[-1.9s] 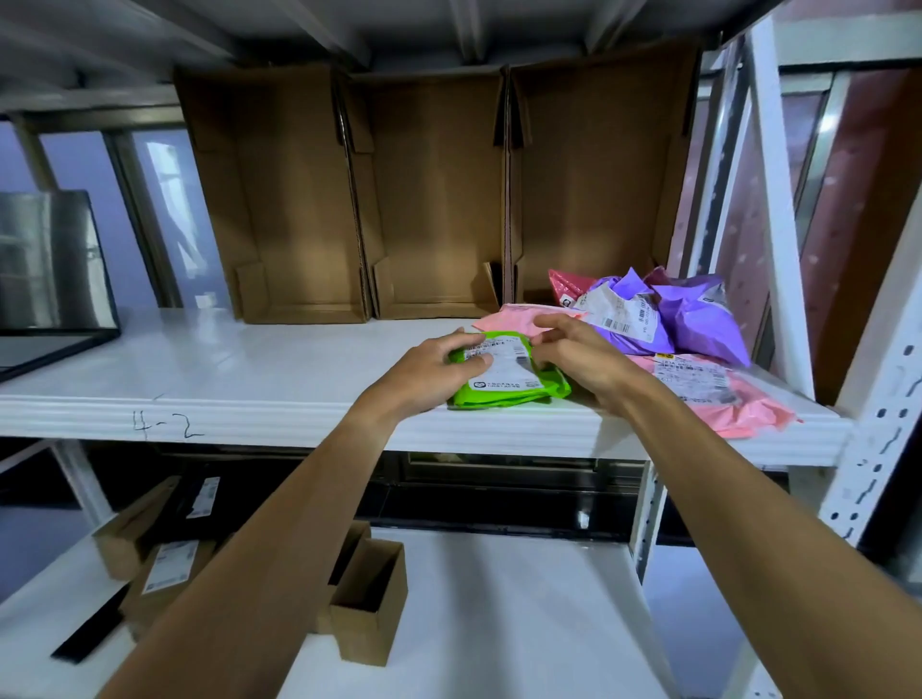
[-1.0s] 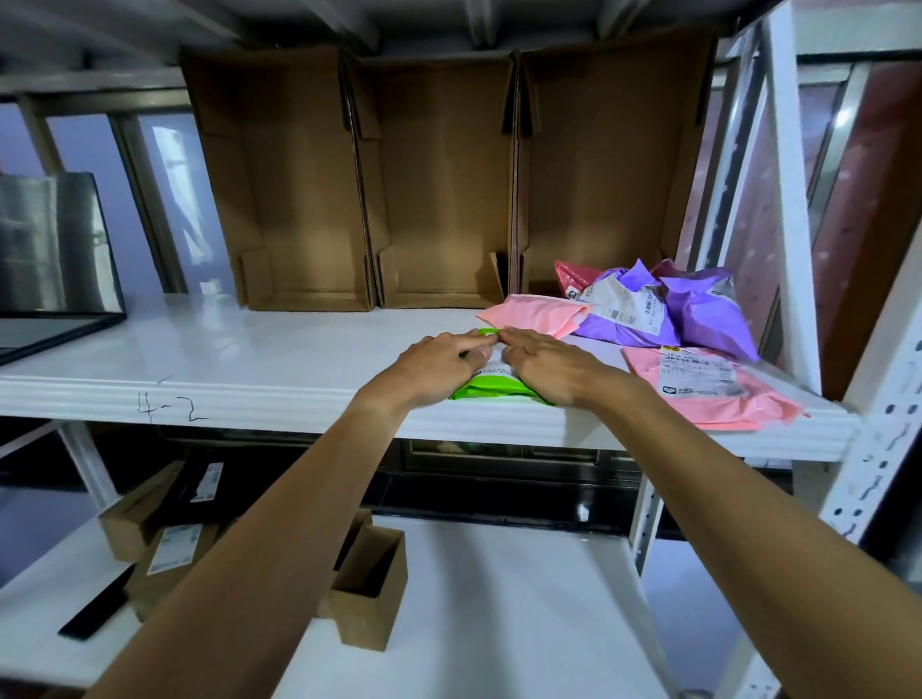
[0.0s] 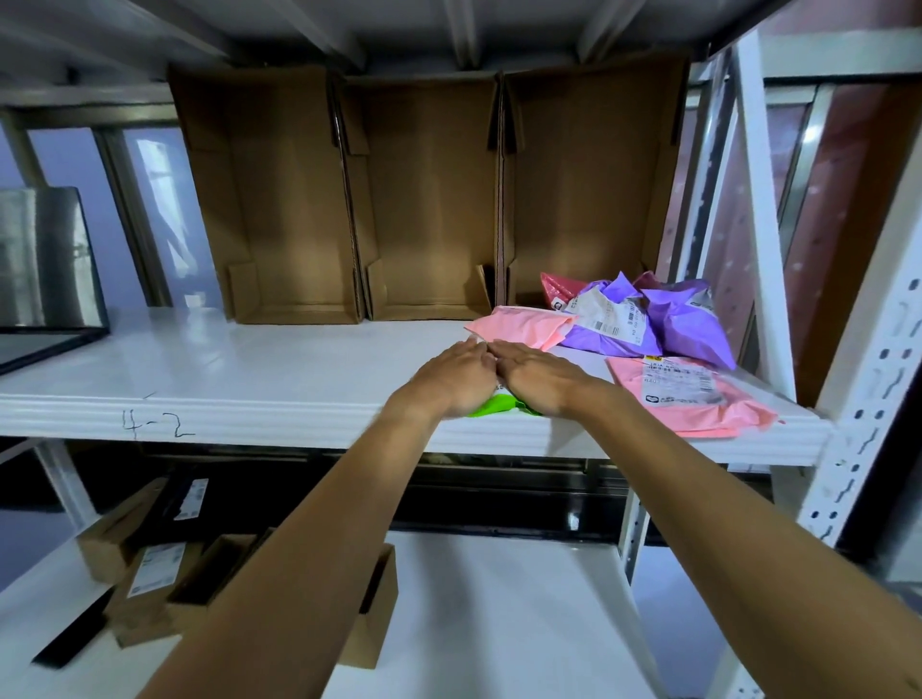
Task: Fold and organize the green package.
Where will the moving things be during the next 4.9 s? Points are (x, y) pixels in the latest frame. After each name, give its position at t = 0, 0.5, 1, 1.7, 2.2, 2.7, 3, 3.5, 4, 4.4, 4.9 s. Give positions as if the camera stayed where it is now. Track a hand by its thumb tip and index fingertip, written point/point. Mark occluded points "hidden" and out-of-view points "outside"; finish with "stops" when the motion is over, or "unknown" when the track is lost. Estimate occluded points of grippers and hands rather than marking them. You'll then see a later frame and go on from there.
green mailer bag with white label: (500, 396) (487, 379) (493, 377) (480, 387) (483, 394) (497, 397) (491, 391) (484, 391) (495, 382) (486, 386) (482, 387)
left hand: (477, 353)/(472, 346) (468, 355)/(453, 347) (463, 342)/(468, 341) (486, 362)/(486, 349) (476, 367)/(482, 375) (483, 365)/(480, 343) (484, 355)/(488, 346) (481, 351)/(489, 348) (490, 359)/(487, 340) (497, 366)/(487, 351) (481, 362)/(488, 348)
right hand: (504, 368)/(495, 349) (511, 362)/(506, 350) (519, 338)/(516, 325) (485, 339)/(505, 349) (488, 358)/(486, 358) (489, 353)/(483, 353) (493, 360)/(488, 361) (497, 346)/(487, 362) (503, 327)/(487, 337) (491, 349)/(481, 357) (492, 355)/(472, 348)

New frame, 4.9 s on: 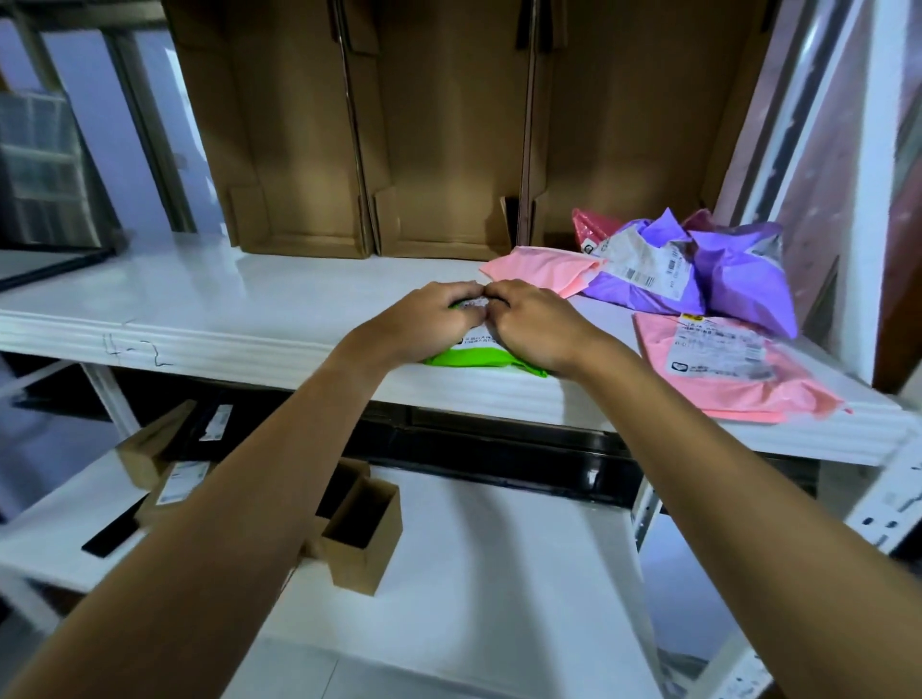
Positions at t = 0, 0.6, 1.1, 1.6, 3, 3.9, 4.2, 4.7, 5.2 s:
green mailer bag with white label: (481, 339) (490, 349) (485, 333) (492, 332) (483, 328) (485, 325) (483, 326) (480, 324) (530, 330)
left hand: (481, 309)/(493, 294) (478, 316)/(491, 289) (467, 318)/(467, 290) (480, 284)/(494, 265) (460, 293)/(472, 290) (461, 298)/(460, 299) (466, 300)/(461, 299) (469, 298)/(460, 300) (505, 303)/(509, 299)
right hand: (494, 302)/(475, 293) (489, 300)/(478, 297) (503, 310)/(509, 292) (515, 303)/(497, 295) (514, 293)/(507, 315) (533, 293)/(547, 279) (535, 304)/(535, 284) (536, 307)/(529, 298) (578, 303)/(569, 291)

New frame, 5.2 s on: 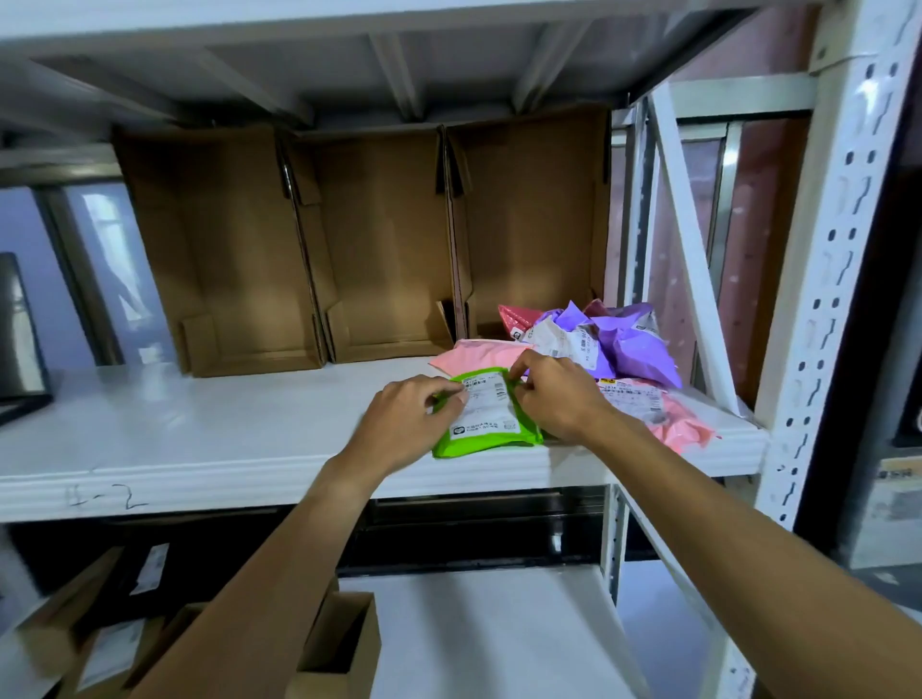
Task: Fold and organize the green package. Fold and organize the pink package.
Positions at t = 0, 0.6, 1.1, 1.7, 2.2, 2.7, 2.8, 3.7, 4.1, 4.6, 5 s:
green mailer bag with white label: (486, 411) (605, 411) (588, 427) (625, 408) stops
small pink mailer bag: (480, 357) (480, 357) (480, 357) (479, 362) (480, 365) (468, 357) (465, 353) (411, 357) (428, 360) (448, 387) (452, 386)
left hand: (463, 392)/(464, 388) (569, 415)/(563, 393) (544, 407)/(550, 387) (461, 388)/(461, 388) (473, 374)/(467, 367) (466, 375)/(458, 356) (449, 363)/(448, 360) (354, 360)/(369, 361) (383, 370)/(392, 377) (398, 371)/(406, 397) (409, 384)/(398, 389)
right hand: (519, 383)/(510, 374) (612, 382)/(636, 371) (564, 394)/(576, 407) (518, 376)/(518, 363) (508, 369)/(513, 343) (494, 353)/(482, 343) (493, 349)/(484, 334) (472, 374)/(473, 379) (482, 344)/(455, 359) (494, 355)/(479, 370) (496, 357)/(483, 355)

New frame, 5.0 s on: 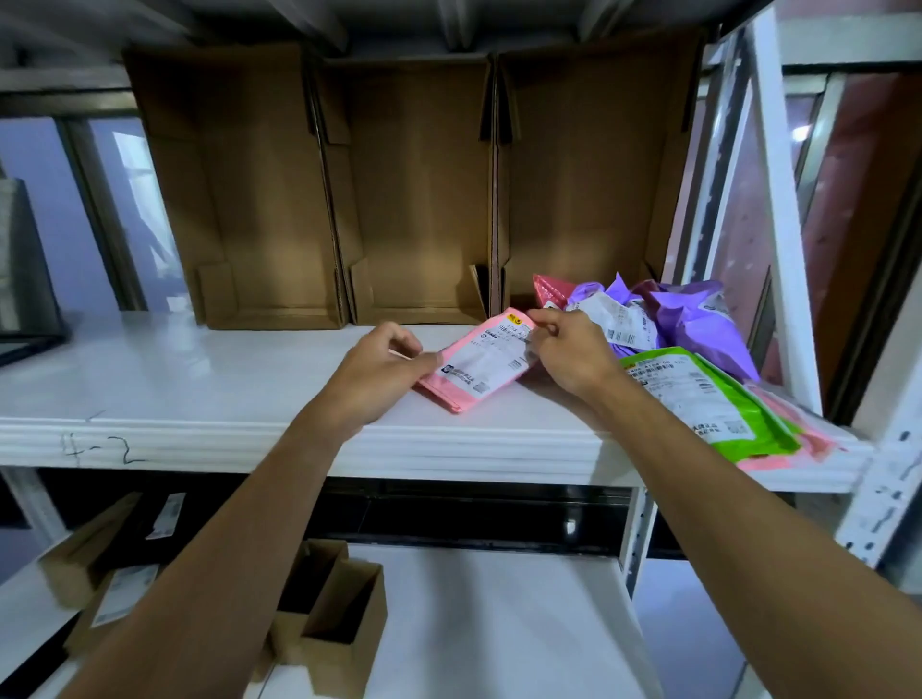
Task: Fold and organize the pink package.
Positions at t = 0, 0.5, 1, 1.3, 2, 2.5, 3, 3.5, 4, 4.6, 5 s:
small pink mailer bag: (484, 360) (483, 374) (481, 385) (481, 388) (472, 394) (474, 388) (470, 392) (465, 393) (474, 391) stops
left hand: (438, 355)/(424, 359) (458, 357)/(448, 356) (470, 373)/(475, 353) (499, 400)/(481, 358) (476, 364)/(467, 359) (470, 374)/(460, 353) (460, 371)/(468, 353) (466, 373)/(468, 361) (454, 356)/(469, 353) (470, 374)/(475, 349) (468, 365)/(476, 362)
right hand: (538, 332)/(523, 329) (500, 347)/(489, 344) (498, 349)/(482, 352) (495, 364)/(483, 350) (496, 364)/(476, 360) (512, 349)/(492, 346) (495, 376)/(488, 369) (484, 375)/(477, 369) (483, 369)/(467, 359) (481, 386)/(480, 376) (474, 383)/(475, 376)

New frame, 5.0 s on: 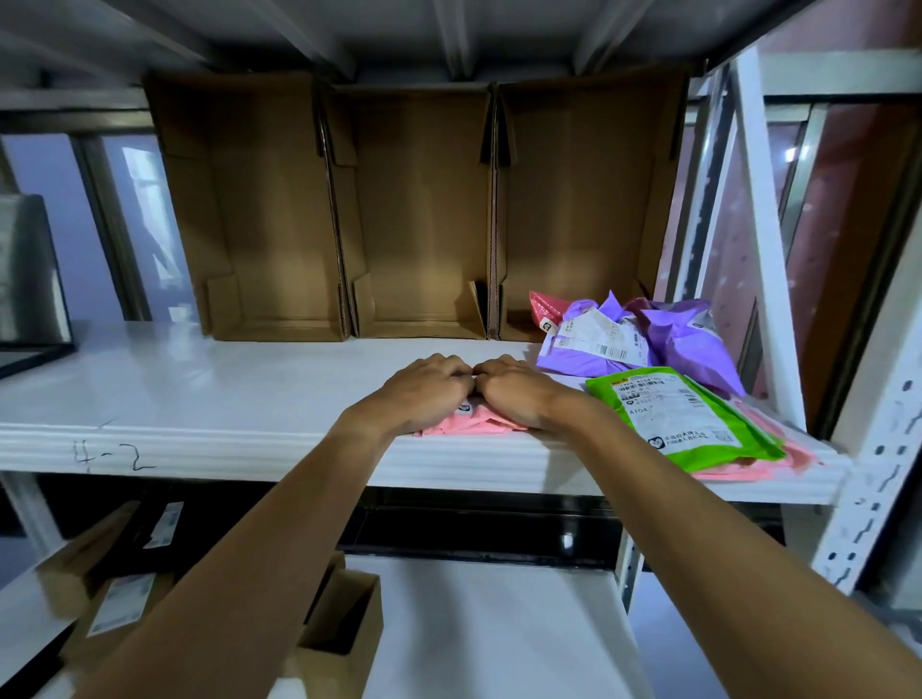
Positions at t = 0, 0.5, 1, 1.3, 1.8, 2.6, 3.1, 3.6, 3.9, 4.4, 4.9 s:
left hand: (468, 378)/(475, 375) (455, 386)/(461, 375) (452, 386)/(447, 405) (458, 379)/(456, 392) (464, 375)/(463, 357) (445, 343)/(458, 342) (457, 365)/(464, 366) (460, 372)/(472, 373) (458, 371)/(466, 366) (451, 375)/(463, 364) (457, 384)/(468, 368)
right hand: (473, 395)/(474, 389) (482, 389)/(476, 382) (487, 382)/(488, 383) (481, 377)/(484, 380) (472, 393)/(467, 368) (489, 360)/(480, 354) (475, 369)/(471, 360) (469, 382)/(461, 373) (474, 379)/(464, 369) (480, 382)/(470, 379) (473, 386)/(468, 366)

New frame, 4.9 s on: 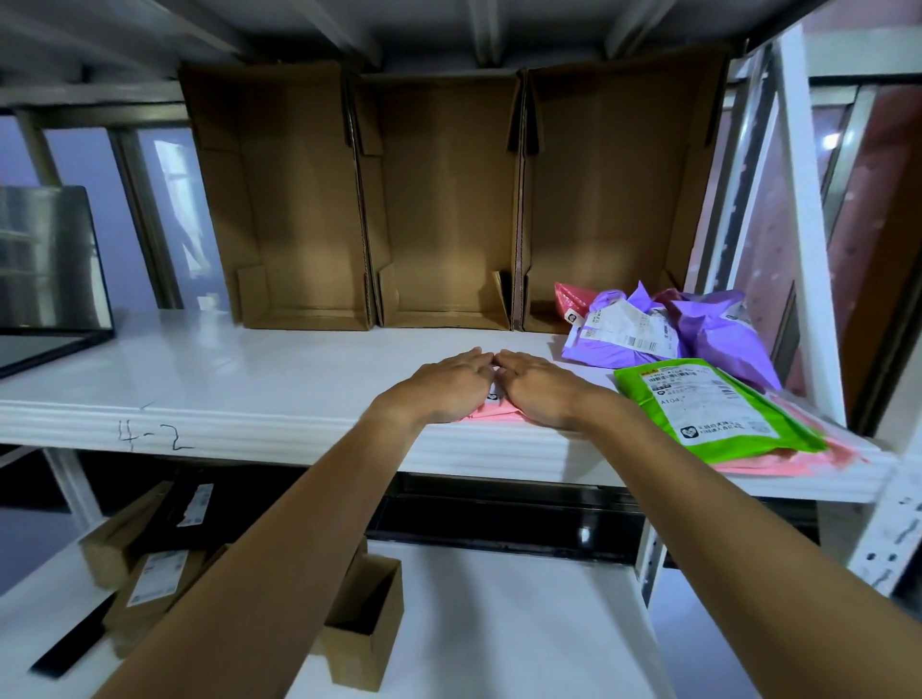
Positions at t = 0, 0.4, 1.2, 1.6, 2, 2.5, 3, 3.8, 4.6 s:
small pink mailer bag: (494, 393) (493, 394) (494, 397) (497, 399) (503, 398) (503, 390) (492, 381) (500, 374) (496, 373)
left hand: (483, 372)/(494, 357) (487, 370)/(495, 361) (472, 378)/(479, 357) (483, 363)/(499, 374) (488, 370)/(508, 373) (510, 374)/(508, 348) (498, 367)/(499, 350) (478, 349)/(487, 332) (482, 360)/(484, 362)
right hand: (499, 374)/(493, 355) (508, 376)/(502, 361) (504, 380)/(494, 372) (501, 370)/(490, 374) (507, 357)/(492, 364) (515, 366)/(497, 354) (503, 366)/(492, 354) (517, 355)/(506, 346) (520, 342)/(537, 345)

